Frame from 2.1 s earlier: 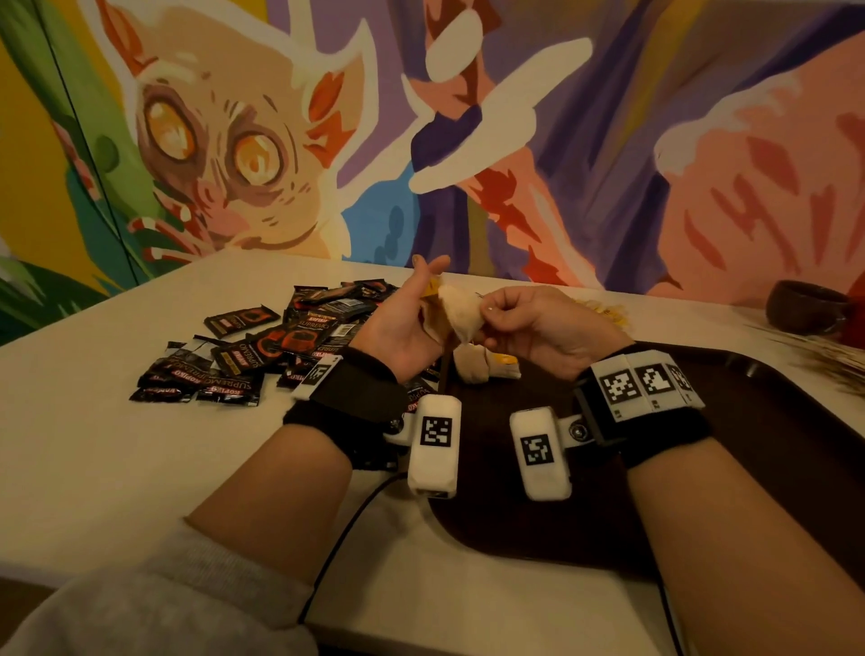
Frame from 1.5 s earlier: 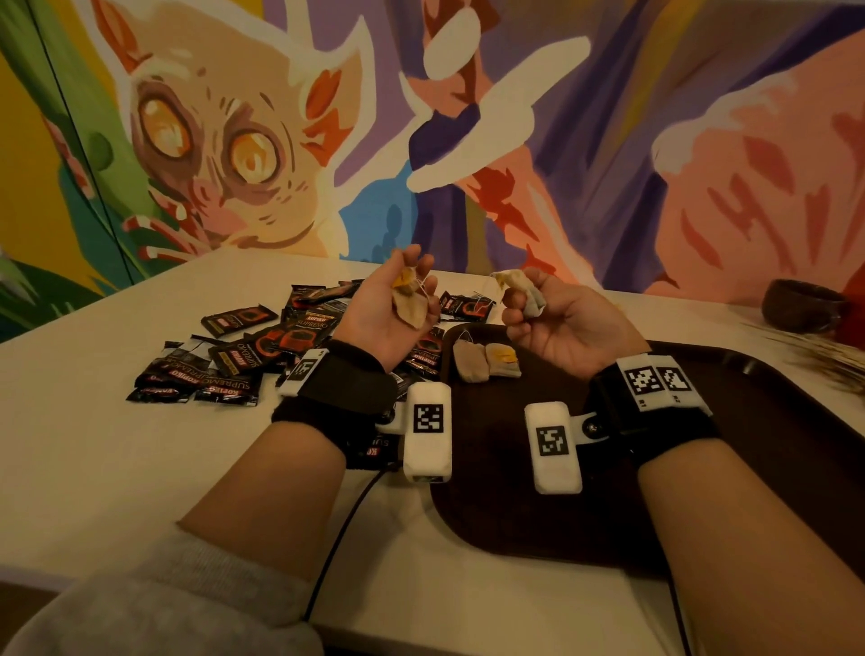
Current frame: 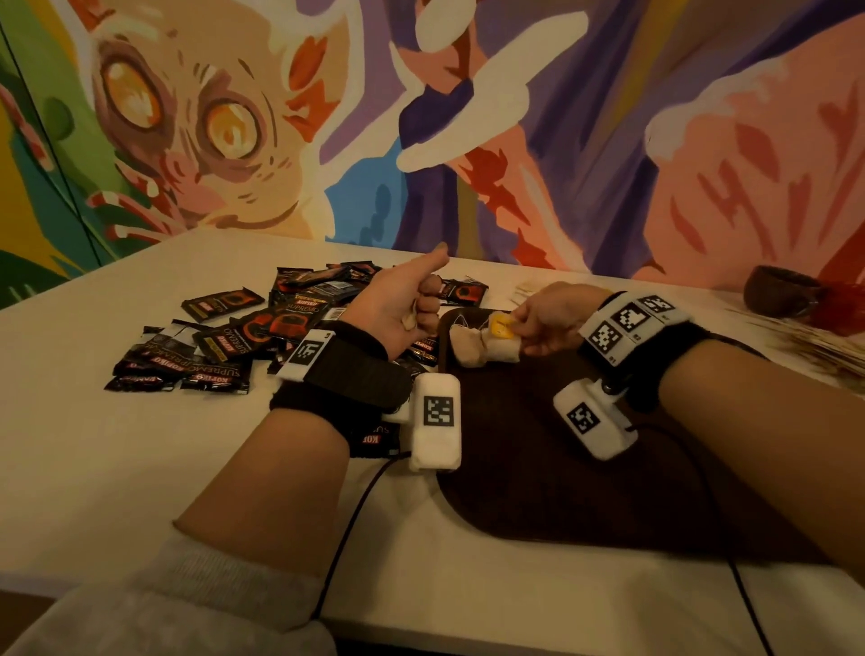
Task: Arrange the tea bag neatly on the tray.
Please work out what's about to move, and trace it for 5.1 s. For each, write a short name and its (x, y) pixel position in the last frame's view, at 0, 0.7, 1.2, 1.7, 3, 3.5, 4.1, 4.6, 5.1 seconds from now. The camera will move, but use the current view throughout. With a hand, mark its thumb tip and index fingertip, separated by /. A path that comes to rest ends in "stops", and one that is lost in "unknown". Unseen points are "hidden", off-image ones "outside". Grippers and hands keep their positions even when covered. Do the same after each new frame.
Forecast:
tea bag with yellow tag: hidden hidden (433, 288) (446, 292) (465, 275) (471, 306) (469, 345) stops
left hand: (447, 247)/(447, 262) (434, 234)/(451, 256) (385, 219)/(460, 252) (397, 215)/(481, 255) (458, 270)/(462, 264) (462, 287)/(468, 279) (445, 291)/(460, 296) (452, 302)/(471, 317) (456, 299)/(473, 310)
right hand: (516, 336)/(503, 337) (506, 345)/(499, 340) (485, 271)/(497, 283) (445, 295)/(436, 274) (458, 286)/(468, 241) (476, 305)/(478, 295) (479, 333)/(494, 326) (474, 349)/(492, 336) (473, 360)/(475, 348)

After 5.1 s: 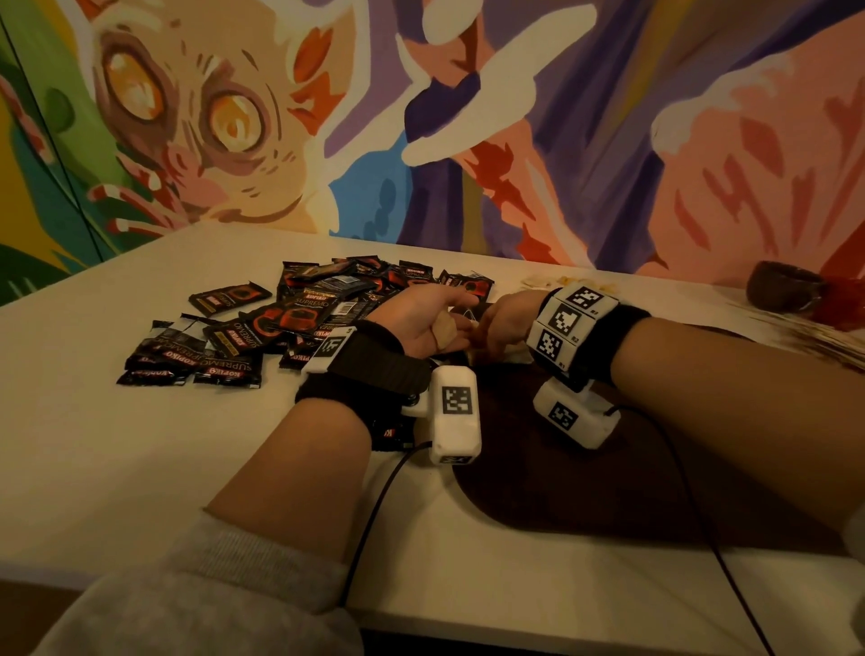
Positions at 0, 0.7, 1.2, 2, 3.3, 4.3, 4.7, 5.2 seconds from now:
tea bag with yellow tag: (445, 329) (460, 287) (484, 273) (477, 354) stops
bunch of tea bags: hidden hidden hidden hidden hidden (561, 301) (573, 264) (593, 200)
left hand: (467, 294)/(483, 305) (437, 219)/(471, 222) (471, 257)/(482, 264) (470, 278)/(488, 298) (435, 243)/(460, 274) (573, 249)/(548, 283) (585, 236)/(558, 266) (545, 177)/(547, 220)
right hand: (483, 355)/(483, 343) (435, 308)/(447, 277) (485, 273)/(488, 274) (485, 351)/(495, 351) (530, 331)/(522, 326) (579, 304)/(587, 302) (555, 297)/(557, 289) (583, 206)/(595, 186)

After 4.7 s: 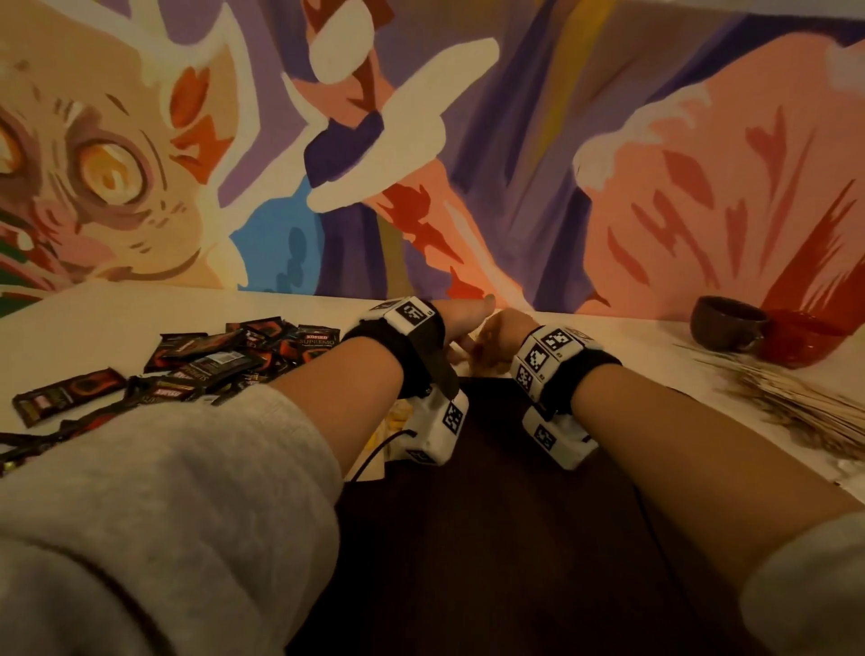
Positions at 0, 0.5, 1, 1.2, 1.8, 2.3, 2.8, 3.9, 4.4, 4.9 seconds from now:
bunch of tea bags: (487, 326) (489, 263) (379, 377) (383, 392) (386, 407) (391, 408) (365, 380) (326, 396) (334, 404) (334, 406)
tea bag with yellow tag: hidden hidden hidden hidden hidden hidden hidden (394, 467) (375, 472) (372, 483)
left hand: (497, 295)/(476, 324) (429, 240)/(445, 284) (396, 345)/(397, 311) (382, 352)/(400, 336) (394, 384)/(399, 370) (398, 383)/(418, 359) (366, 358)/(373, 331) (329, 361)/(330, 381) (333, 373)/(337, 394) (332, 374)/(337, 398)
right hand: (477, 357)/(483, 346) (480, 269)/(489, 247) (372, 387)/(361, 335) (388, 398)/(399, 333) (401, 391)/(420, 372) (402, 414)/(412, 375) (362, 409)/(368, 394) (423, 429)/(421, 412) (408, 424)/(420, 402) (413, 429)/(419, 417)

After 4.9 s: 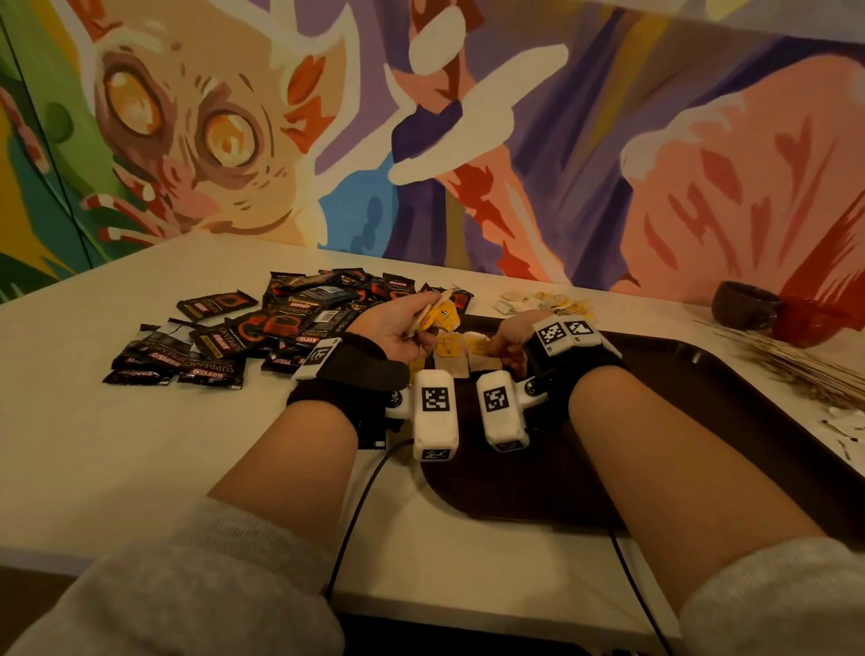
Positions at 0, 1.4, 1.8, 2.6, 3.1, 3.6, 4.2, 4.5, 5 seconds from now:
bunch of tea bags: (439, 315) (473, 299) (468, 296) (436, 297) (403, 277) (443, 328) (427, 316) stops
tea bag with yellow tag: (482, 353) (500, 366) stops
tea bag with yellow tag: hidden (500, 281) (517, 282) (536, 279) (529, 284) (502, 305) (462, 268) (462, 266) (472, 262)
left hand: (437, 293)/(444, 307) (480, 300)/(498, 265) (461, 292)/(470, 269) (444, 234)/(450, 262) (419, 215)/(415, 233) (495, 299)/(499, 309) (460, 280)/(464, 271) (454, 272)/(457, 269) (460, 267)/(465, 268)
right hand: (488, 347)/(495, 336) (489, 291)/(501, 277) (521, 287)/(524, 262) (548, 285)/(551, 264) (543, 288)/(541, 262) (518, 295)/(511, 268) (578, 269)/(586, 241) (587, 267)/(606, 233) (497, 259)/(497, 229)

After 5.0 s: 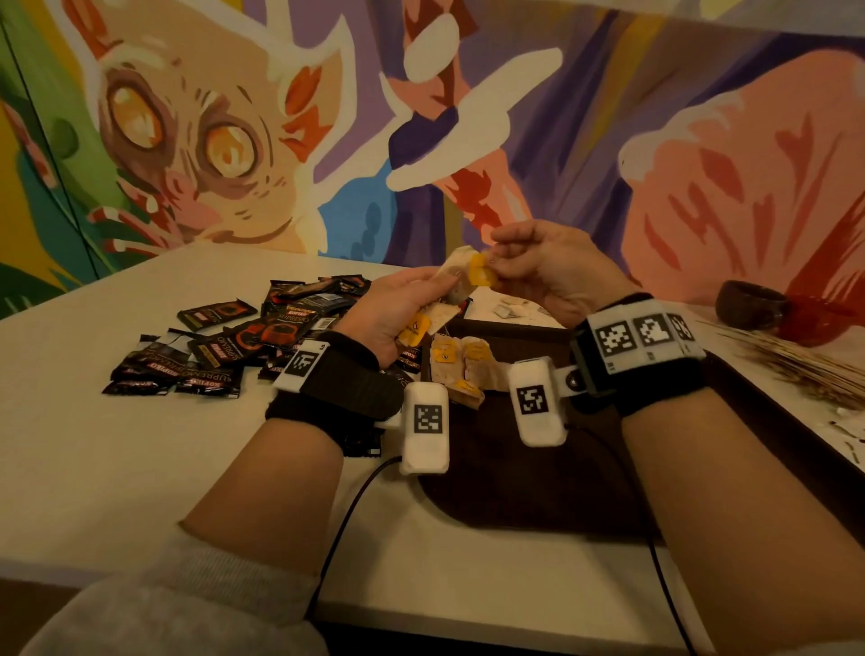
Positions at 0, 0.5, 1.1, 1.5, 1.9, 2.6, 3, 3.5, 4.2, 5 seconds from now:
tea bag with yellow tag: (491, 373) (491, 373) (497, 362) (514, 401) (515, 401) (493, 372) (482, 364) (483, 366) (484, 370) (485, 374)
tea bag with yellow tag: (465, 392) (465, 392) (465, 392) (465, 392) (465, 392) (465, 392) (465, 392) (465, 392) (462, 391) (454, 370)
tea bag with yellow tag: (465, 268) (438, 264) (438, 267) stops
left hand: (453, 273)/(459, 273) (444, 263)/(444, 265) stops
right hand: (490, 264)/(489, 235) (482, 328)/(484, 323) (507, 364)/(501, 354) (506, 372)/(511, 377) (493, 392)/(515, 388) (507, 367)/(495, 359) (490, 357)/(482, 352) (478, 344)/(498, 353) (466, 388)/(488, 384) (453, 367)/(465, 359)

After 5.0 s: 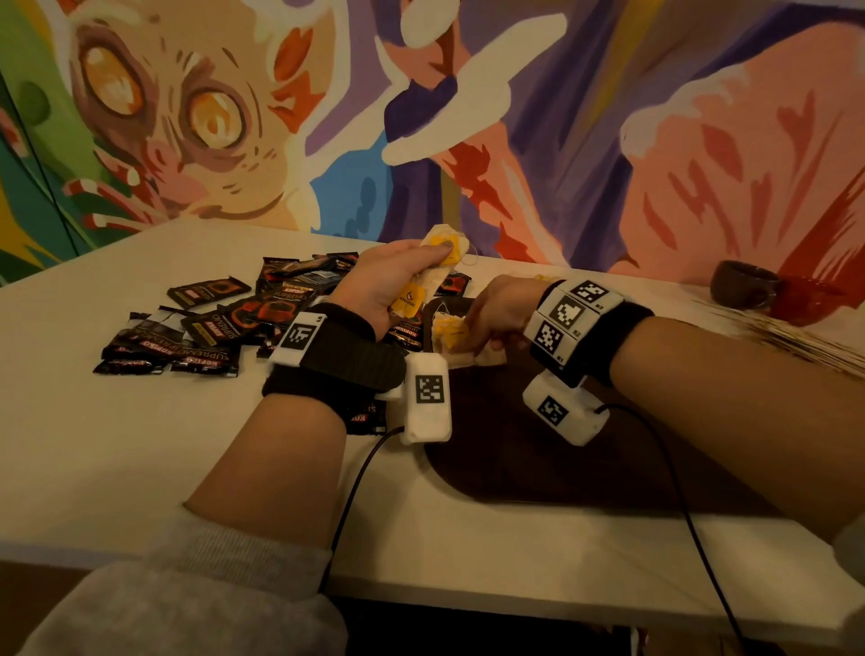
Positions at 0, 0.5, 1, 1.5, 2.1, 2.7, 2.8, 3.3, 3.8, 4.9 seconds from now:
bunch of tea bags: (415, 293) (415, 294) (415, 295) (422, 309) (400, 315) (407, 336) (409, 337) (414, 337) (438, 309) (438, 324)
tea bag with yellow tag: (458, 348) (445, 336) (449, 337) (451, 345) hidden hidden hidden hidden hidden hidden
tea bag with yellow tag: (445, 246) (444, 247) (445, 247) (461, 265) (454, 341) (455, 355) stops
tea bag with yellow tag: hidden hidden hidden hidden hidden hidden hidden hidden (452, 297) (484, 317)
left hand: (446, 243)/(444, 246) (448, 246)/(445, 248) (448, 246)/(443, 249) (464, 270)/(465, 270) (434, 284)/(432, 293) (459, 345)/(453, 333) (457, 345)/(446, 338) (457, 326)/(459, 317) (451, 231)/(470, 265) (479, 298)/(480, 300)
right hand: (456, 345)/(468, 337) (457, 338)/(460, 318) (445, 348)/(457, 335) (477, 268)/(473, 269) (454, 333)/(453, 336) (450, 331)/(467, 320) (459, 334)/(466, 322) (491, 321)/(490, 317) (456, 285)/(458, 282) (490, 303)/(485, 295)

